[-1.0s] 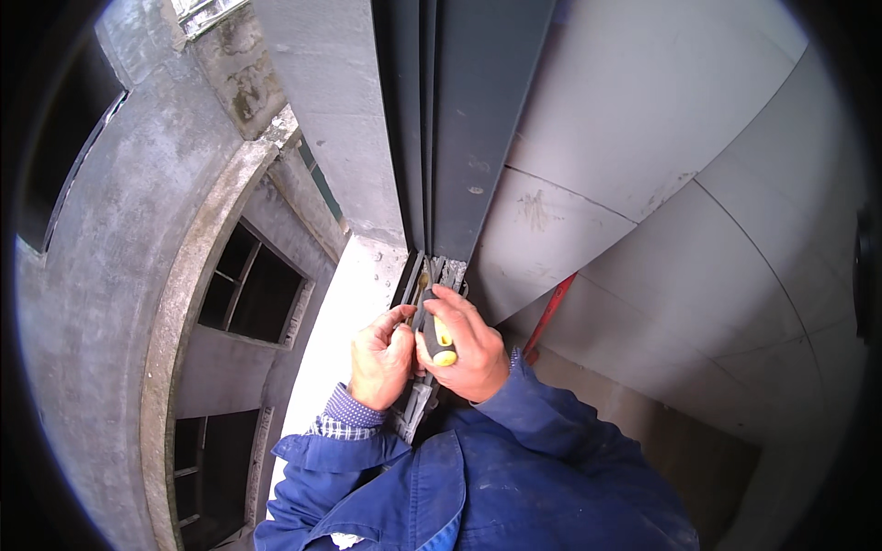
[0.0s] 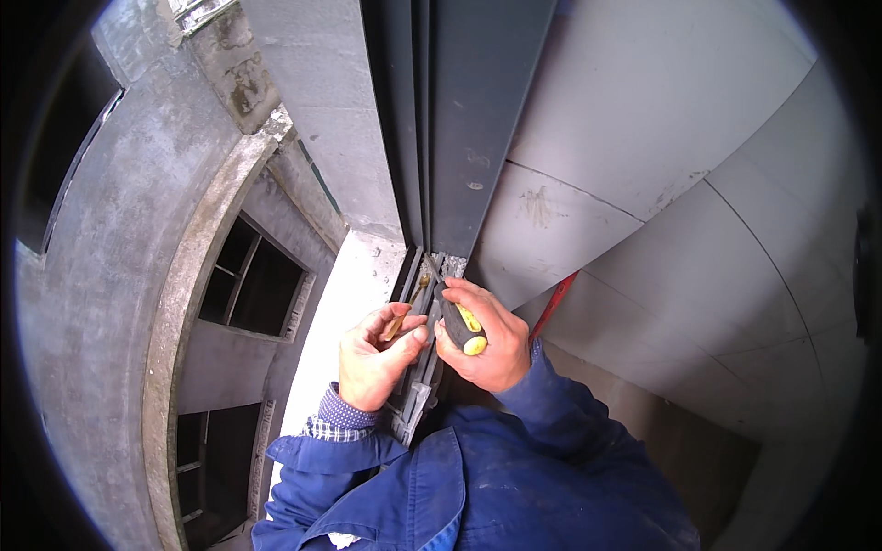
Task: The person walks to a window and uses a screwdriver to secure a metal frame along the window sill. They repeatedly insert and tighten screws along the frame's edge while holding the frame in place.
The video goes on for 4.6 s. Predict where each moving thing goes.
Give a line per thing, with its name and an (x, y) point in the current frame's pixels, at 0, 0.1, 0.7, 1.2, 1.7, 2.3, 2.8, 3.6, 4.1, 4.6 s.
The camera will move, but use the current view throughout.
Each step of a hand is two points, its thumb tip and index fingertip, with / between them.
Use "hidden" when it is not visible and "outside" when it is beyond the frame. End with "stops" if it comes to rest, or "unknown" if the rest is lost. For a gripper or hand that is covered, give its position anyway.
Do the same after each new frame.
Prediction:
black and yellow screwdriver: (458, 317) (459, 316) (471, 319) (475, 322) (512, 327) (514, 327) (503, 321) (497, 305) (499, 301) (502, 288)
long brass-coloured screw: (412, 299) (412, 298) (414, 289) (415, 290) (431, 295) (430, 331) (426, 324) (427, 317) (433, 306) (431, 309)
left hand: (415, 324)/(411, 308) (412, 325)/(408, 307) (408, 313)/(407, 303) (406, 316)/(408, 306) (416, 335)/(422, 322) (413, 355)/(419, 349) (412, 347)/(417, 339) (413, 348)/(418, 339) (422, 339)/(429, 328) (425, 341)/(428, 328)
right hand: (442, 329)/(451, 292) (444, 327)/(452, 292) (458, 337)/(468, 299) (463, 340)/(473, 301) (501, 341)/(510, 305) (506, 340)/(513, 308) (485, 336)/(499, 298) (485, 319)/(497, 283) (483, 312)/(494, 277) (482, 295)/(493, 266)

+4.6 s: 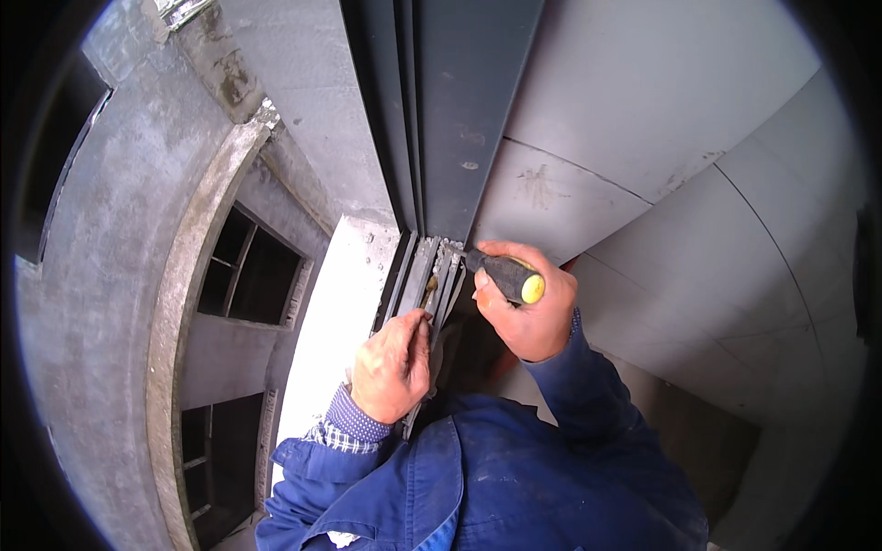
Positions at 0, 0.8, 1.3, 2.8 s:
black and yellow screwdriver: (500, 273) (492, 275) (496, 284) (495, 352)
long brass-coloured screw: (427, 296) (428, 284) (415, 274) hidden
left hand: (422, 329)/(424, 316) (413, 304)/(418, 297) (406, 305)/(409, 296) (420, 287)/(421, 269)
right hand: (480, 280)/(491, 249) (477, 279)/(480, 250) (472, 295)/(482, 259) (462, 350)/(473, 348)

